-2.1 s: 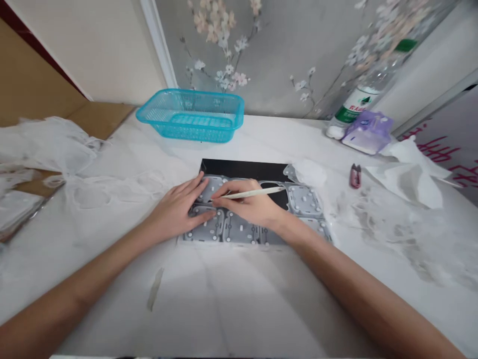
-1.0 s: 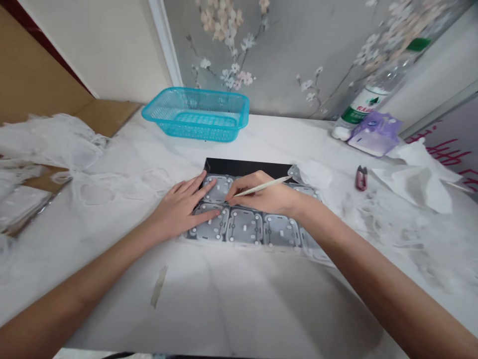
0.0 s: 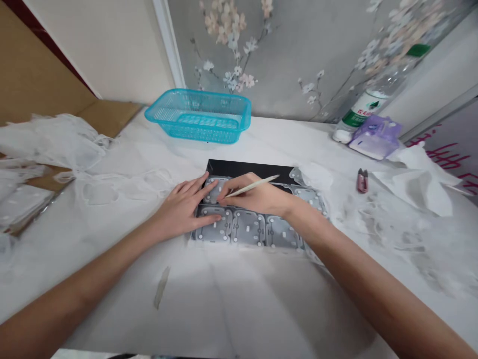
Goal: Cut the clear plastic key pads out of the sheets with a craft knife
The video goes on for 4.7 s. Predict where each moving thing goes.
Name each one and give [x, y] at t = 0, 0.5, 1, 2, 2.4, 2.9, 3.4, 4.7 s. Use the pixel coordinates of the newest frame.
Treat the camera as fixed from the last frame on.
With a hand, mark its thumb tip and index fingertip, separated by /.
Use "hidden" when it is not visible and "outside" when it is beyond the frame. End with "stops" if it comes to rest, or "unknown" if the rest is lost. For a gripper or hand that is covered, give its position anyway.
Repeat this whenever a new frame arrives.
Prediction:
white craft knife: [250, 186] [264, 188] [266, 183] [257, 197] [258, 184] [281, 185] [253, 213] [258, 213]
clear plastic key pad sheet: [263, 215] [263, 215] [263, 215] [262, 212] [263, 206] [265, 198] stops
right hand: [224, 202]/[219, 205] [236, 201]/[232, 203] [240, 202]/[236, 206] [251, 191]/[252, 188] [261, 183]/[256, 180] [263, 160]/[255, 144] [224, 218]/[230, 224] [228, 223]/[236, 229]

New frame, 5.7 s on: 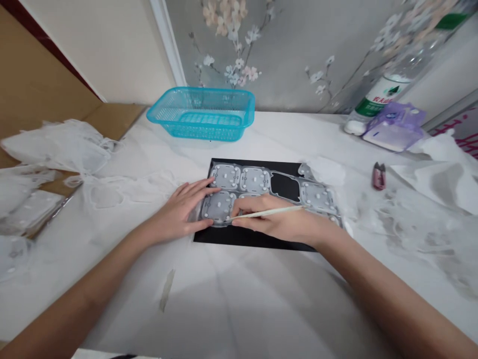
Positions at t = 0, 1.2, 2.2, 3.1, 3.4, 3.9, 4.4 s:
white craft knife: [266, 212] [255, 222] [266, 206] [265, 223] [261, 215] [260, 212] [256, 214]
right hand: [233, 223]/[237, 226] [226, 226]/[230, 230] [231, 216]/[234, 222] [235, 227]/[245, 233] [236, 224]/[243, 230] [233, 221]/[237, 226] [228, 221]/[230, 226]

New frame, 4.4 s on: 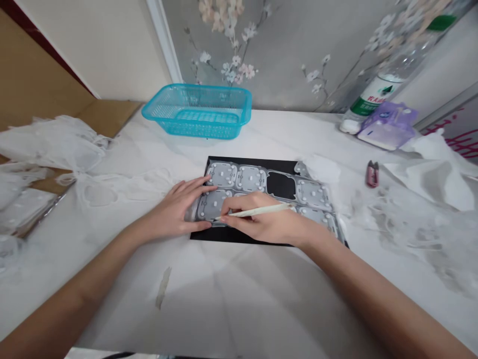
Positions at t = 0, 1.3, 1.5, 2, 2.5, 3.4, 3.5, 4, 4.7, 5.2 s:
white craft knife: [252, 211] [293, 199] [314, 186] [290, 220] [292, 225] [304, 214] [301, 215] [314, 214] [305, 210] [288, 220]
right hand: [225, 219]/[226, 224] [261, 195]/[261, 204] [283, 182]/[286, 194] [255, 223]/[254, 229] [255, 222]/[253, 231] [269, 223]/[266, 228] [263, 223]/[258, 228] [274, 223]/[275, 231] [268, 222]/[267, 227] [253, 223]/[248, 227]

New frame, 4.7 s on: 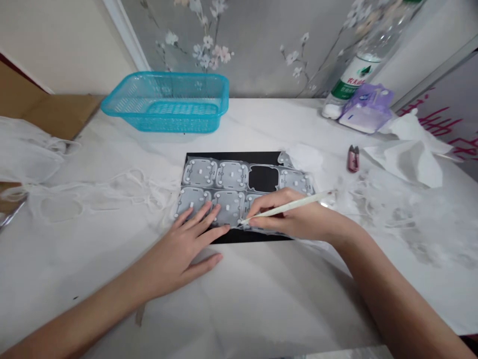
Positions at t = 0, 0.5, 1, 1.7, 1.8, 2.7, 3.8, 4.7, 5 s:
white craft knife: [286, 207] [270, 218] [272, 217] [289, 205] [290, 204] [286, 210] [274, 211] [281, 199] [277, 197]
left hand: [217, 257]/[229, 229] [217, 257]/[232, 230] [216, 257]/[231, 232] [215, 254]/[229, 232] [213, 250]/[226, 232] stops
right hand: [249, 223]/[249, 227] [234, 226]/[230, 230] [239, 226]/[236, 230] [253, 221]/[253, 226] [254, 221]/[254, 225] [248, 228]/[245, 227] [238, 234]/[229, 231] [247, 227]/[244, 226] [243, 227]/[242, 225]

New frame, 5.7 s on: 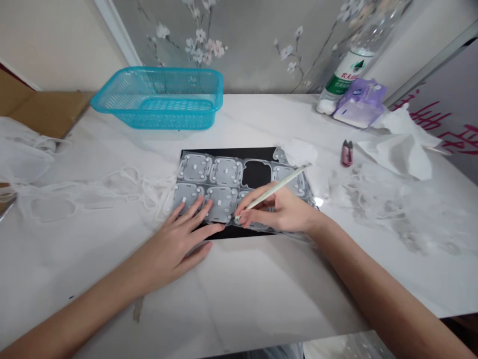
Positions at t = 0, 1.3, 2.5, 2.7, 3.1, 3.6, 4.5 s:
white craft knife: [272, 190] [251, 169] [287, 179] [278, 185] [275, 197] [270, 214] [283, 193]
clear plastic key pad sheet: [240, 188] [233, 183] [233, 179] stops
left hand: [208, 244]/[224, 227] [194, 223]/[199, 214] [231, 249]/[246, 223] [231, 249]/[247, 221] [232, 248]/[249, 219] [232, 250]/[245, 225] [233, 249]/[246, 223]
right hand: [239, 220]/[239, 218] [263, 168]/[262, 157] [272, 169]/[255, 190] [258, 179]/[246, 199] [251, 196]/[240, 209] [240, 222]/[232, 235] [256, 201]/[258, 224]

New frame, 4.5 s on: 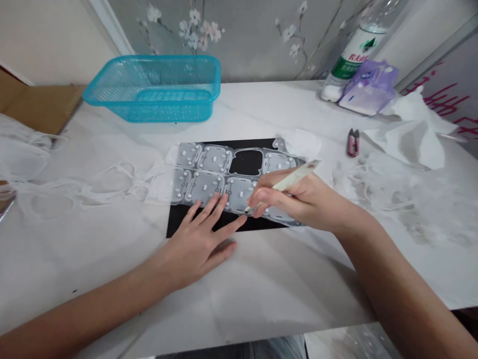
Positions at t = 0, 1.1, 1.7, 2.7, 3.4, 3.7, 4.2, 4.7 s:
white craft knife: [282, 185] [283, 184] [284, 185] [331, 139] [319, 165] [287, 193] [276, 214] [290, 202]
left hand: [232, 243]/[246, 217] [232, 244]/[247, 217] [232, 243]/[246, 216] [231, 241]/[235, 202] [235, 261]/[246, 213] [235, 253]/[242, 215] [235, 254]/[243, 215] [235, 254]/[244, 210]
right hand: [254, 194]/[256, 218] [252, 196]/[253, 219] [256, 196]/[256, 218] [312, 128]/[283, 152] [294, 154]/[268, 171] [267, 190]/[257, 209] [242, 216]/[238, 221] [241, 216]/[269, 225]

